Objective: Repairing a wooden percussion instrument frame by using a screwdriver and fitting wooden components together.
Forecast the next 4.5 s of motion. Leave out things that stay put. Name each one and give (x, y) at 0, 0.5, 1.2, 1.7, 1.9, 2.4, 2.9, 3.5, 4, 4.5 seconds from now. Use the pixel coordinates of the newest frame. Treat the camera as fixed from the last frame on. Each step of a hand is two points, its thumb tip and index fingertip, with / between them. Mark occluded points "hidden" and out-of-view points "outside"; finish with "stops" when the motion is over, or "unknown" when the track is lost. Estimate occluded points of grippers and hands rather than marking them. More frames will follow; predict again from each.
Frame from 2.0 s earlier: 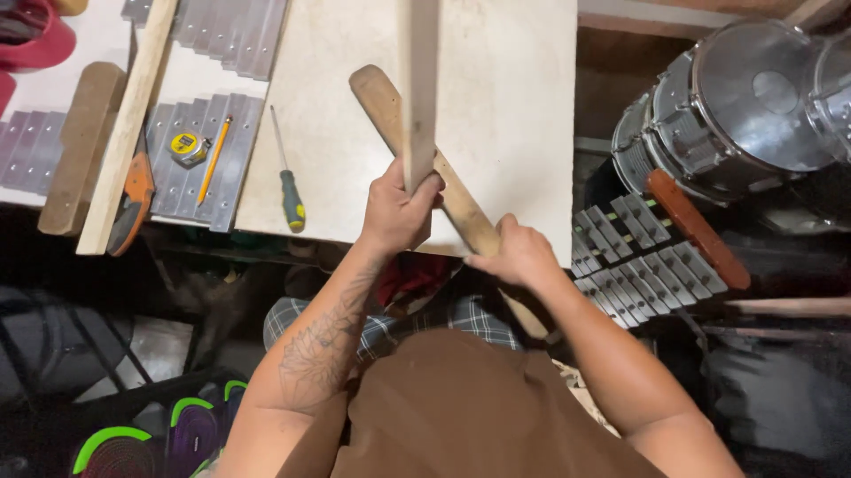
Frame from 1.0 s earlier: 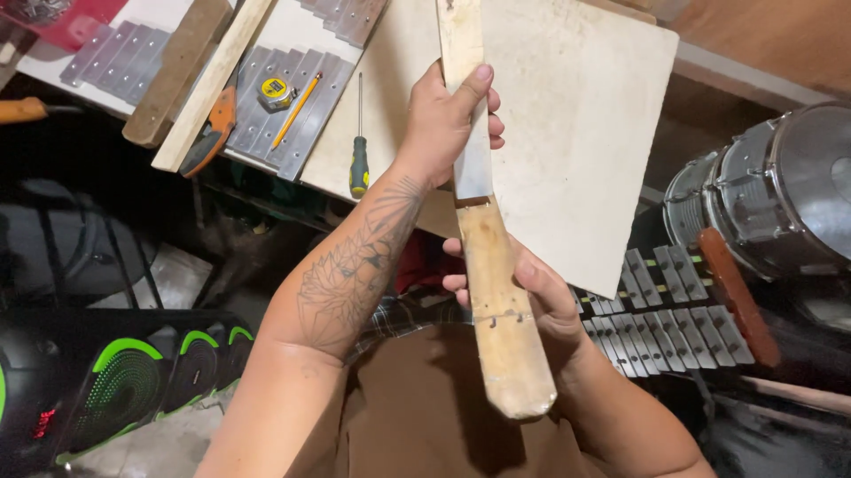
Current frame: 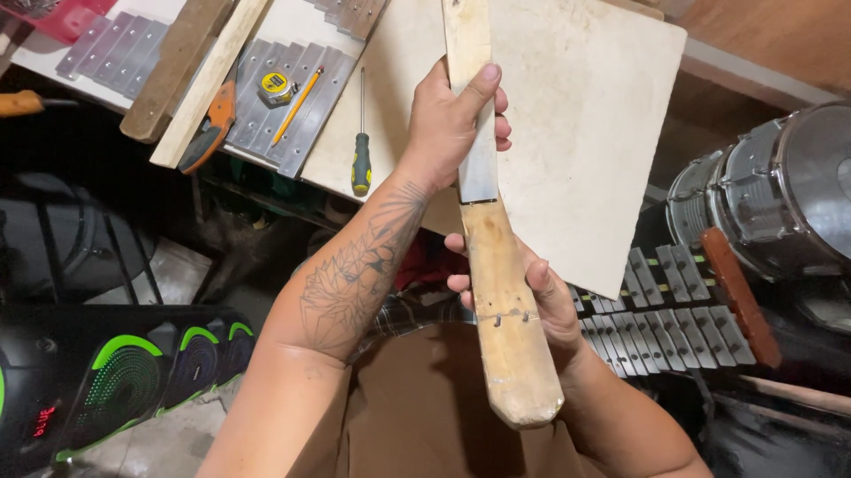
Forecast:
brown wooden frame piece with rounded ends: (487, 228) (482, 229) (485, 225) (486, 225) (485, 227) (483, 229) (482, 228) (480, 230) (478, 233) (470, 243)
left hand: (496, 64)/(487, 74) (504, 70)/(492, 75) (512, 66)/(501, 74) (515, 67)/(505, 77) (514, 70)/(502, 77) (511, 69)/(499, 78) (513, 71)/(500, 77) (508, 74)/(497, 76) (511, 77)/(498, 81) (504, 94)/(491, 96)
right hand: (542, 266)/(468, 225) (534, 268)/(467, 228) (540, 265)/(469, 223) (540, 265)/(468, 225) (538, 267)/(470, 223) (536, 266)/(465, 224) (535, 268)/(464, 228) (528, 270)/(464, 227) (522, 271)/(459, 234) (507, 283)/(455, 243)

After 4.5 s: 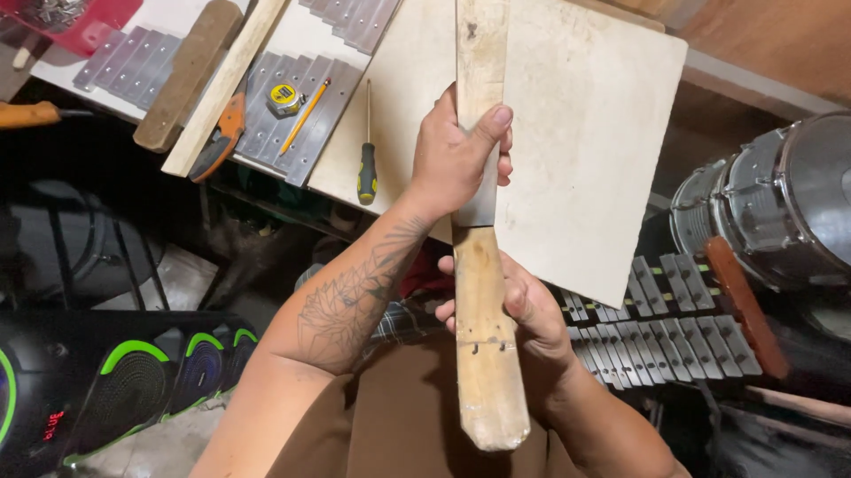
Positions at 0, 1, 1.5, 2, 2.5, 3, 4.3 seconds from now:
long pale wooden slat: (481, 77) (480, 75) (457, 33) (471, 40) (481, 44) (485, 46) (498, 69)
brown wooden frame piece with rounded ends: (476, 252) (474, 256) (489, 239) (499, 232) (500, 231) (501, 231) (514, 242)
left hand: (509, 109)/(496, 109) (507, 114)/(494, 113) (482, 55)/(482, 48) (492, 70)/(503, 75) (500, 74)/(512, 81) (505, 77)/(515, 81) (519, 94)/(522, 88)
right hand: (513, 292)/(461, 252) (509, 300)/(458, 257) (548, 307)/(481, 247) (566, 297)/(489, 246) (566, 292)/(492, 242) (567, 291)/(493, 241) (593, 286)/(491, 237)

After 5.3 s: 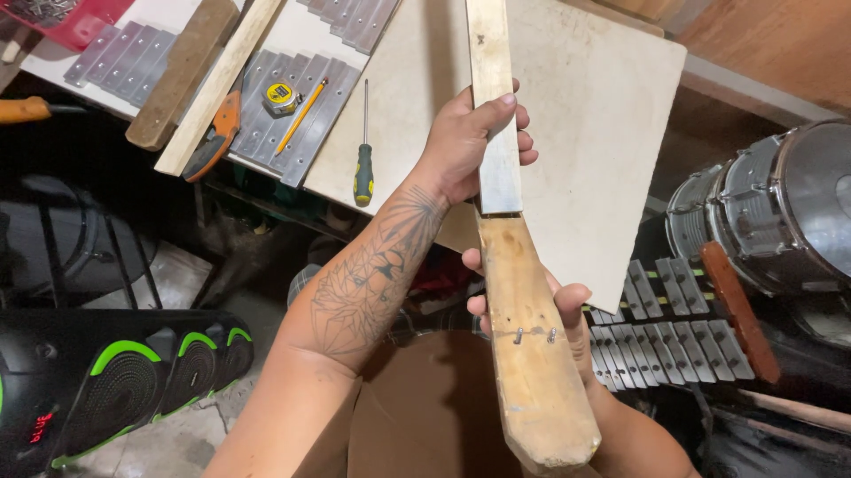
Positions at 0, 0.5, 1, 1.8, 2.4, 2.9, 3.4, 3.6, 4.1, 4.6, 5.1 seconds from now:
long pale wooden slat: (492, 73) (490, 72) (489, 73) (478, 69) (483, 67) (486, 65) (484, 80) (488, 87) (530, 91) (499, 93) (492, 99)
brown wooden frame piece with rounded ends: (508, 247) (506, 246) (506, 246) (506, 245) (503, 244) (498, 247) (480, 261) (475, 261) (471, 230) (475, 220) (473, 217)
left hand: (513, 99)/(516, 88) (511, 98)/(515, 88) (511, 96)/(515, 85) (502, 91)/(505, 76) (507, 91)/(507, 77) (510, 91)/(511, 68) (515, 129)/(511, 82) (513, 148)/(510, 118) (506, 193)/(507, 174) (491, 192)/(484, 188) (495, 200)/(475, 192)
right hand: (583, 293)/(483, 240) (578, 290)/(482, 241) (581, 290)/(482, 240) (578, 290)/(481, 239) (574, 289)/(481, 233) (567, 293)/(480, 237) (531, 314)/(468, 254) (493, 309)/(461, 261) (456, 280)/(468, 237) (449, 265)/(472, 234) (450, 266)/(473, 236)

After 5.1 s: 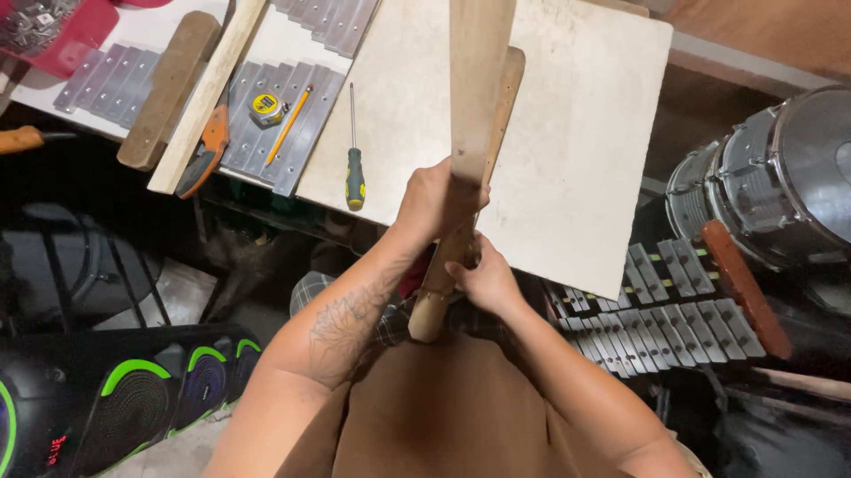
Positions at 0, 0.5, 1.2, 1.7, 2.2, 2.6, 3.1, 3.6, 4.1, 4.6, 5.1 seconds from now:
long pale wooden slat: (476, 93) (478, 80) (487, 72) (556, 74) (554, 77) (555, 84) (561, 84) (561, 82) (567, 73) (579, 56) (605, 53)
brown wooden frame piece with rounded ends: (468, 212) (468, 205) (486, 185) (539, 201) (530, 207) stops
left hand: (487, 194)/(467, 188) (485, 196)/(465, 182) (488, 194)/(473, 172) (531, 185)/(529, 162) (512, 189)/(523, 168) (507, 181)/(516, 174) (510, 181)/(516, 173) (510, 178)/(513, 171) (506, 181)/(512, 175) (505, 187)/(505, 182) (510, 182)/(504, 186)
right hand: (449, 263)/(470, 232) (485, 203)/(473, 174) (492, 214)/(481, 179) (517, 224)/(528, 186) (506, 228)/(520, 190) (552, 115)/(578, 46) (522, 68)/(547, 39) (522, 59)/(536, 86) (526, 67)/(538, 97) (524, 75)/(535, 102) (529, 80)/(528, 102)

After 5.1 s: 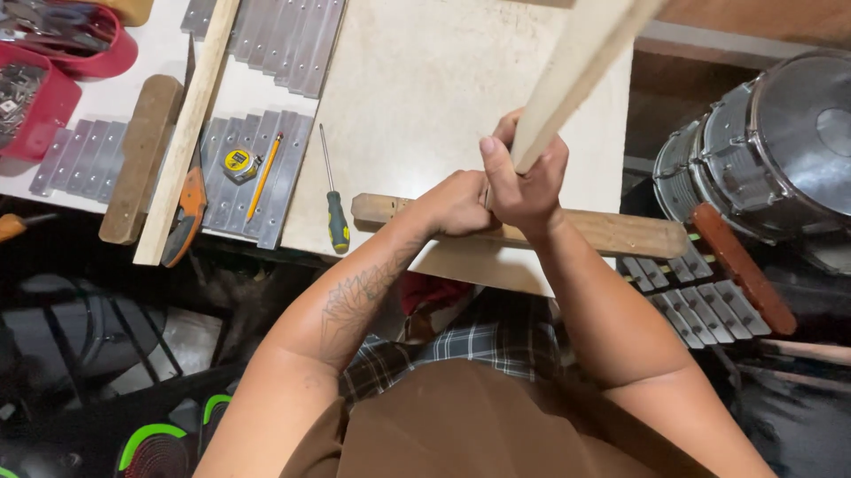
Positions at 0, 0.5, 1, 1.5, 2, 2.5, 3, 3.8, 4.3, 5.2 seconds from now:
long pale wooden slat: (564, 90) (600, 80) (609, 73) (573, 90) (542, 96) (506, 108) (499, 138) (475, 143) (472, 146) (459, 149)
brown wooden frame piece with rounded ends: (516, 227) (516, 227) (516, 227) (516, 227) (516, 228) (527, 244) (542, 272) (541, 292) (539, 292) (534, 293)
left hand: (490, 219)/(485, 223) (492, 220)/(481, 219) (488, 216)/(480, 218) (489, 226)/(485, 222) (494, 231)/(502, 206) (506, 201)/(495, 180) (516, 215)/(504, 197) (500, 185)/(511, 182) (478, 169)/(512, 191) (461, 172)/(508, 196)
right hand: (490, 133)/(493, 152) (491, 141)/(498, 156) (486, 143)/(496, 159) (498, 144)/(497, 143) (503, 260)/(507, 210) (526, 268)/(517, 233) (540, 295)/(526, 259) (536, 325)/(523, 277) stops

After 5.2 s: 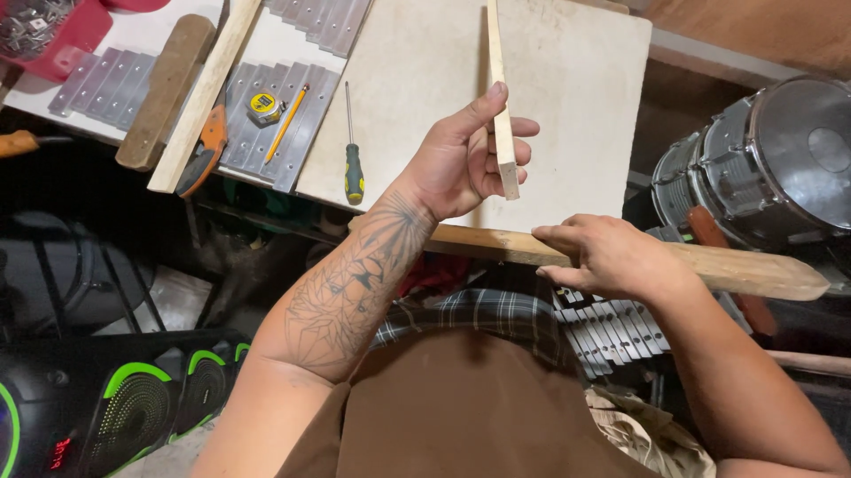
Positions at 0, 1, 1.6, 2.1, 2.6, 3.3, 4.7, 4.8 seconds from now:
long pale wooden slat: (497, 73) (514, 85) (525, 95) (520, 94) (526, 97) (533, 98) (546, 103) (545, 104)
brown wooden frame piece with rounded ends: (539, 250) (568, 260) (579, 266) (580, 267) (576, 265) (577, 265) (573, 270) (573, 271)
left hand: (499, 88)/(533, 131) (536, 125)/(540, 147) (547, 149)/(530, 163) (542, 147)/(532, 165) (548, 152)/(532, 165) (553, 154)/(539, 162) (559, 177)/(561, 139) (558, 178)/(561, 141)
right hand: (542, 274)/(533, 233) (571, 293)/(561, 238) (597, 309)/(582, 246) (595, 312)/(582, 251) (596, 308)/(585, 253) (589, 302)/(578, 247) (578, 303)/(568, 253) (577, 303)/(568, 254)

